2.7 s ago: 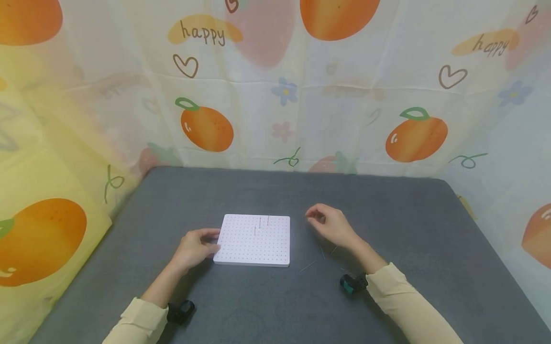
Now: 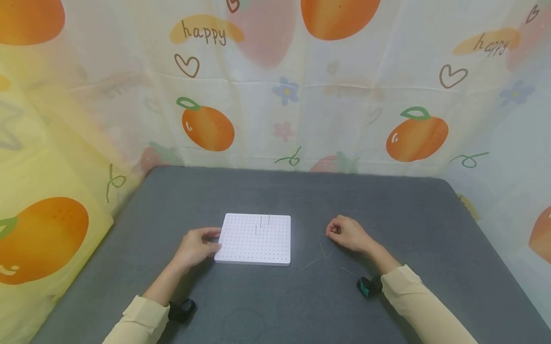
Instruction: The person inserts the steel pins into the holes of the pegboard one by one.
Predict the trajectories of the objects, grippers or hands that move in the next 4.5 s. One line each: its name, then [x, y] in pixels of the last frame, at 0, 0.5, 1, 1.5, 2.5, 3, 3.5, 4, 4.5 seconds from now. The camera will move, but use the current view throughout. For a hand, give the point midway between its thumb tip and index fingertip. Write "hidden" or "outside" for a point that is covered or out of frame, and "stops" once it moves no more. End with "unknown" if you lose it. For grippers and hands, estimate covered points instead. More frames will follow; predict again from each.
thin steel pin: [326, 234] [327, 232] [321, 224] [312, 220] [287, 221] [272, 222] [266, 225] stops
right hand: [322, 234] [322, 231] [316, 220] [306, 218] [283, 219] [269, 219] [263, 222] stops

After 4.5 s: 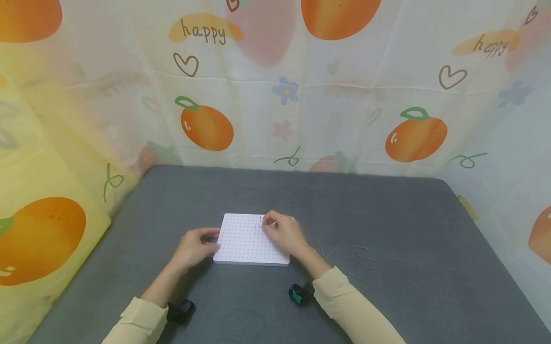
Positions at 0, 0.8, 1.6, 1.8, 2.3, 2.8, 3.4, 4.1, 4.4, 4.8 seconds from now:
thin steel pin: [309, 264] [309, 264] [309, 264] [309, 264] [309, 264] [309, 264] [307, 266] [306, 267] [306, 264] [302, 255]
right hand: [261, 225] [265, 224] [283, 239] [288, 244] [296, 256] [301, 261] [303, 263] [303, 263] [302, 262] [297, 252]

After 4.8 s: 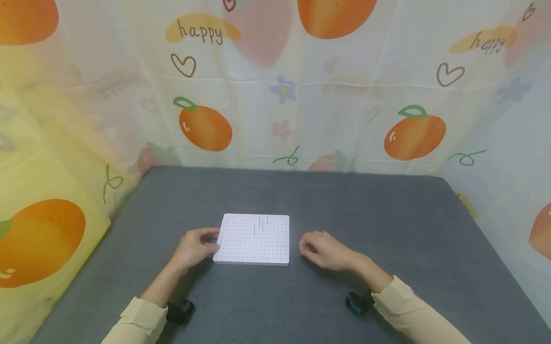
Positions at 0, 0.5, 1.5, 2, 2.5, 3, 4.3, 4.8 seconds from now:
thin steel pin: [301, 254] [293, 243] [276, 235] [269, 232] [262, 232] stops
right hand: [297, 251] [289, 242] [272, 232] [265, 228] [259, 229] [255, 231] [267, 231] [286, 228]

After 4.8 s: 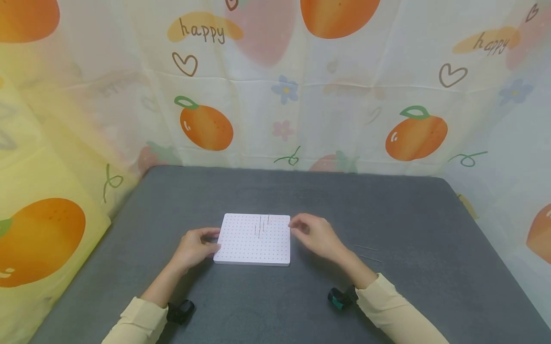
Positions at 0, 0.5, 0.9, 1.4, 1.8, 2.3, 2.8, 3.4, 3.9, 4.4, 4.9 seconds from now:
thin steel pin: [367, 247] [367, 247] [367, 247] [367, 247] [367, 247] [362, 246] [362, 247] [362, 245] [361, 237] [351, 228] [338, 220]
right hand: [287, 228] [315, 226] [337, 228] [353, 239] [358, 244] [357, 245] [357, 246] [357, 243] [355, 234] [346, 224] [333, 218]

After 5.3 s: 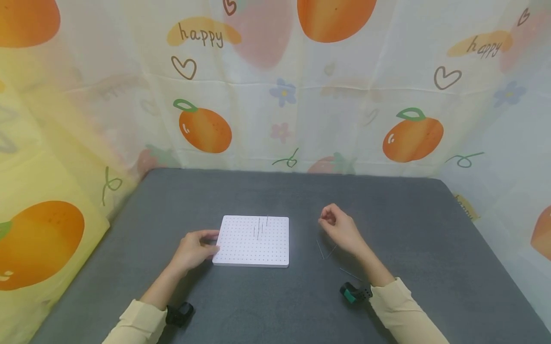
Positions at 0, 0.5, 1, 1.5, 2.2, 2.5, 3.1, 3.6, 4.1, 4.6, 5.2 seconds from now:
thin steel pin: [320, 221] [304, 224] [292, 222] [279, 222] [271, 223] stops
right hand: [315, 218] [299, 222] [288, 221] [276, 220] [267, 220] [267, 220] [268, 221] [267, 222] [270, 224] [277, 223] [299, 218]

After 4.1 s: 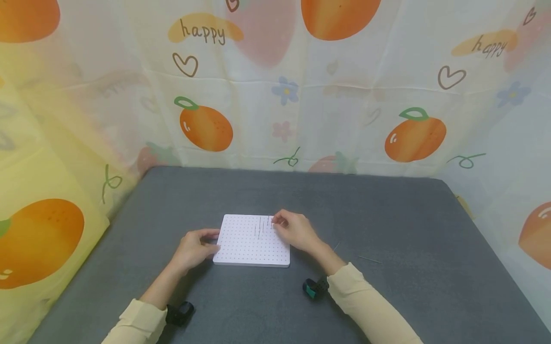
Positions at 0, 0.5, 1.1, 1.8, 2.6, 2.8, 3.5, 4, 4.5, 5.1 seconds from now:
right hand: [271, 223] [278, 223] [301, 217] [328, 224] [362, 242] [366, 246] [364, 255] stops

